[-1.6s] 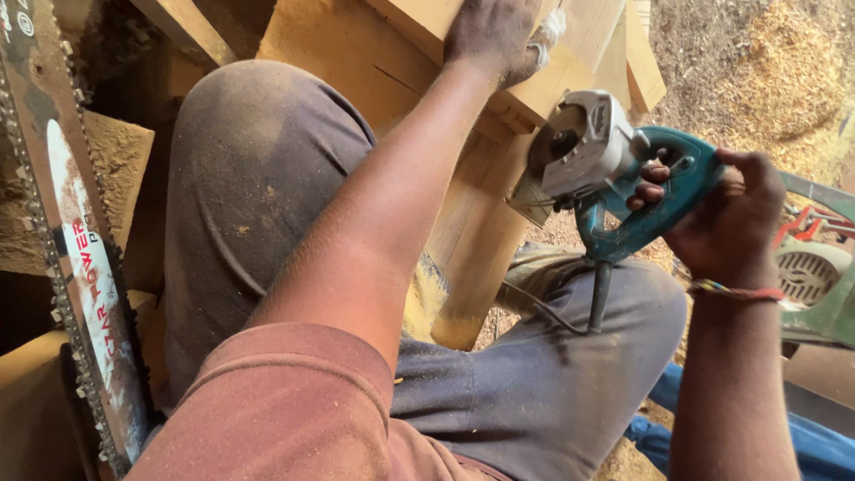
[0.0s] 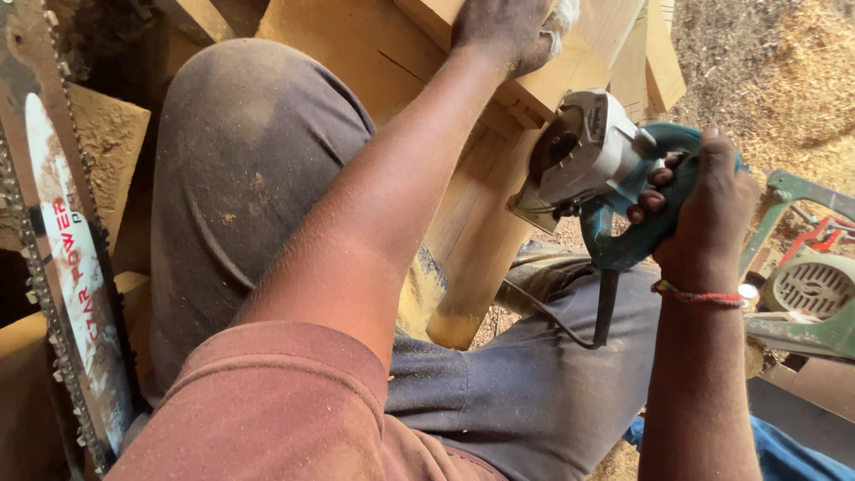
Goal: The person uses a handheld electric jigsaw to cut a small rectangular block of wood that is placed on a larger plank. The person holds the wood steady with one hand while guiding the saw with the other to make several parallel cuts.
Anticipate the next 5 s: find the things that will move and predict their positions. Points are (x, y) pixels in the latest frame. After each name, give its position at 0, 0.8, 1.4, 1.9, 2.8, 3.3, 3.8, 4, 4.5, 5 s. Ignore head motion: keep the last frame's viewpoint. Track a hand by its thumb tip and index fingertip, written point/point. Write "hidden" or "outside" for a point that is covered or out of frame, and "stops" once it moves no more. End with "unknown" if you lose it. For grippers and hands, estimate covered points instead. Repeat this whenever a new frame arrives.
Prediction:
teal and silver handheld electric saw: (612, 171) (619, 164) (625, 148) (629, 141) (639, 126) (638, 113) (676, 79) (715, 77) (634, 178) (727, 21)
rectangular wooden block with parallel cuts: (494, 37) (483, 32) (475, 28) (475, 30) (466, 15) (461, 18) (462, 38) (454, 42) (456, 11) outside
right hand: (719, 133)/(677, 161) (723, 125)/(688, 149) (728, 102)/(696, 129) (734, 95)/(703, 120) (744, 80)/(715, 105) (746, 65)/(719, 89) (797, 20)/(763, 39) outside/(824, 43) (720, 141)/(694, 158) outside/(801, 14)

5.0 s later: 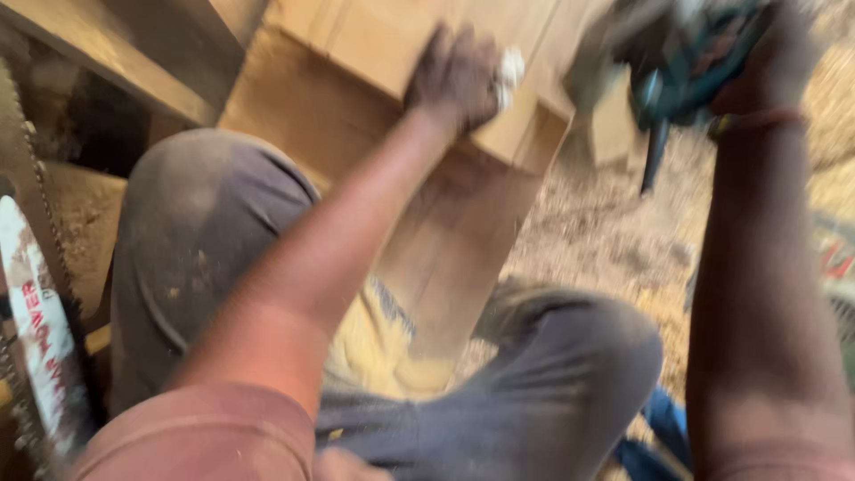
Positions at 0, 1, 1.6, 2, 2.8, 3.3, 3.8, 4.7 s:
teal and silver handheld electric saw: (668, 47) (699, 212) (542, 207) (526, 203) (642, 153) (667, 203) (654, 194) (706, 200)
rectangular wooden block with parallel cuts: (414, 64) (375, 82) (357, 65) (352, 66) (358, 86) (316, 112) (347, 58) (391, 72)
left hand: (499, 86)/(491, 71) (440, 73)/(429, 53) (447, 79)/(431, 60) (443, 77)/(433, 67) (427, 100)/(414, 72) (391, 107)/(376, 108) (416, 59)/(410, 53) (448, 83)/(443, 58)
right hand: (772, 4)/(738, 31) (785, 222)/(760, 221) (619, 168)/(607, 192) (598, 162)/(581, 178) (757, 141)/(716, 159) (747, 190)/(728, 203) (735, 192)/(714, 198) (803, 188)/(776, 203)

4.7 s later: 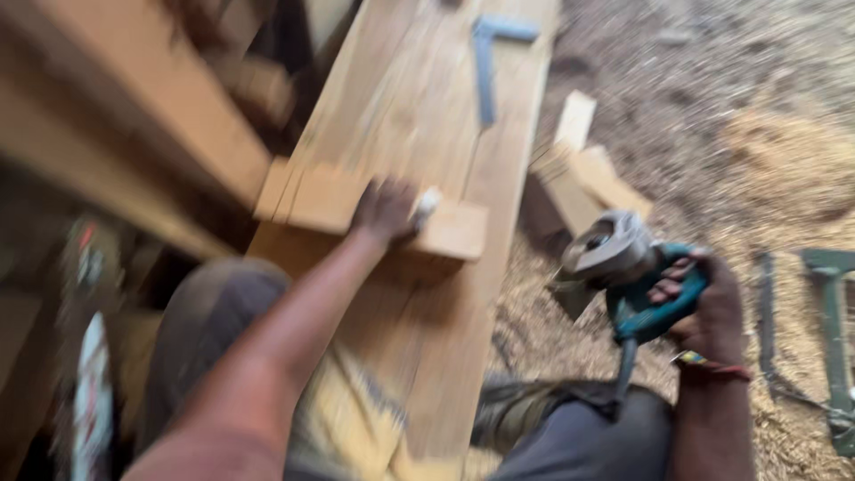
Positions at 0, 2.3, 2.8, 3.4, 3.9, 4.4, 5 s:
teal and silver handheld electric saw: (631, 270) (413, 285) (419, 287) (434, 272) (443, 263) (453, 246) (472, 271)
rectangular wooden block with parallel cuts: (371, 211) hidden hidden (357, 230) (346, 225) (336, 222) (345, 232)
right hand: (692, 250)/(679, 264) (474, 241)/(471, 255) (480, 244)/(477, 256) (494, 231)/(487, 241) (502, 221)/(496, 233) (512, 207)/(505, 216) (544, 239)/(537, 249)

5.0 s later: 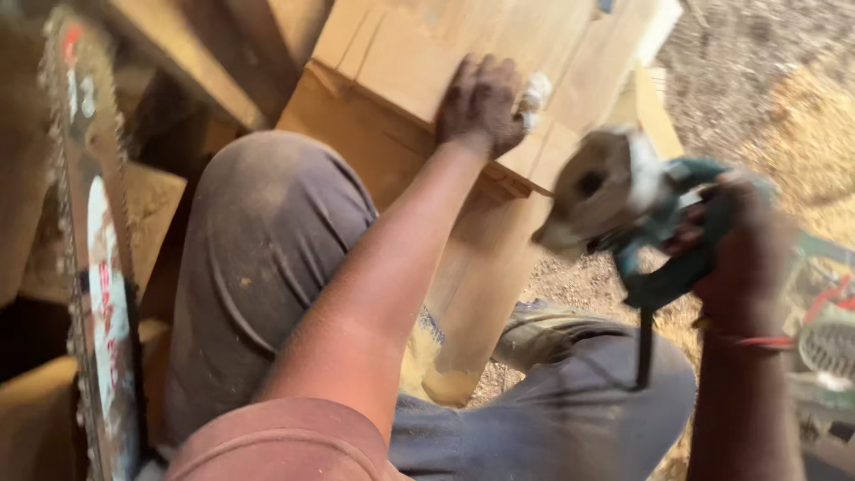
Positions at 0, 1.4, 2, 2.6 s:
teal and silver handheld electric saw: (639, 207) (756, 4) (635, 4) outside
rectangular wooden block with parallel cuts: (441, 94) (468, 84) (505, 104) (470, 82)
left hand: (522, 98)/(510, 94) (520, 107)/(516, 94) (537, 100)/(536, 62) (507, 76)/(501, 44)
right hand: (734, 185)/(710, 195) (842, 14)/(809, 40) (654, 74)/(623, 63) (549, 187)/(531, 196)

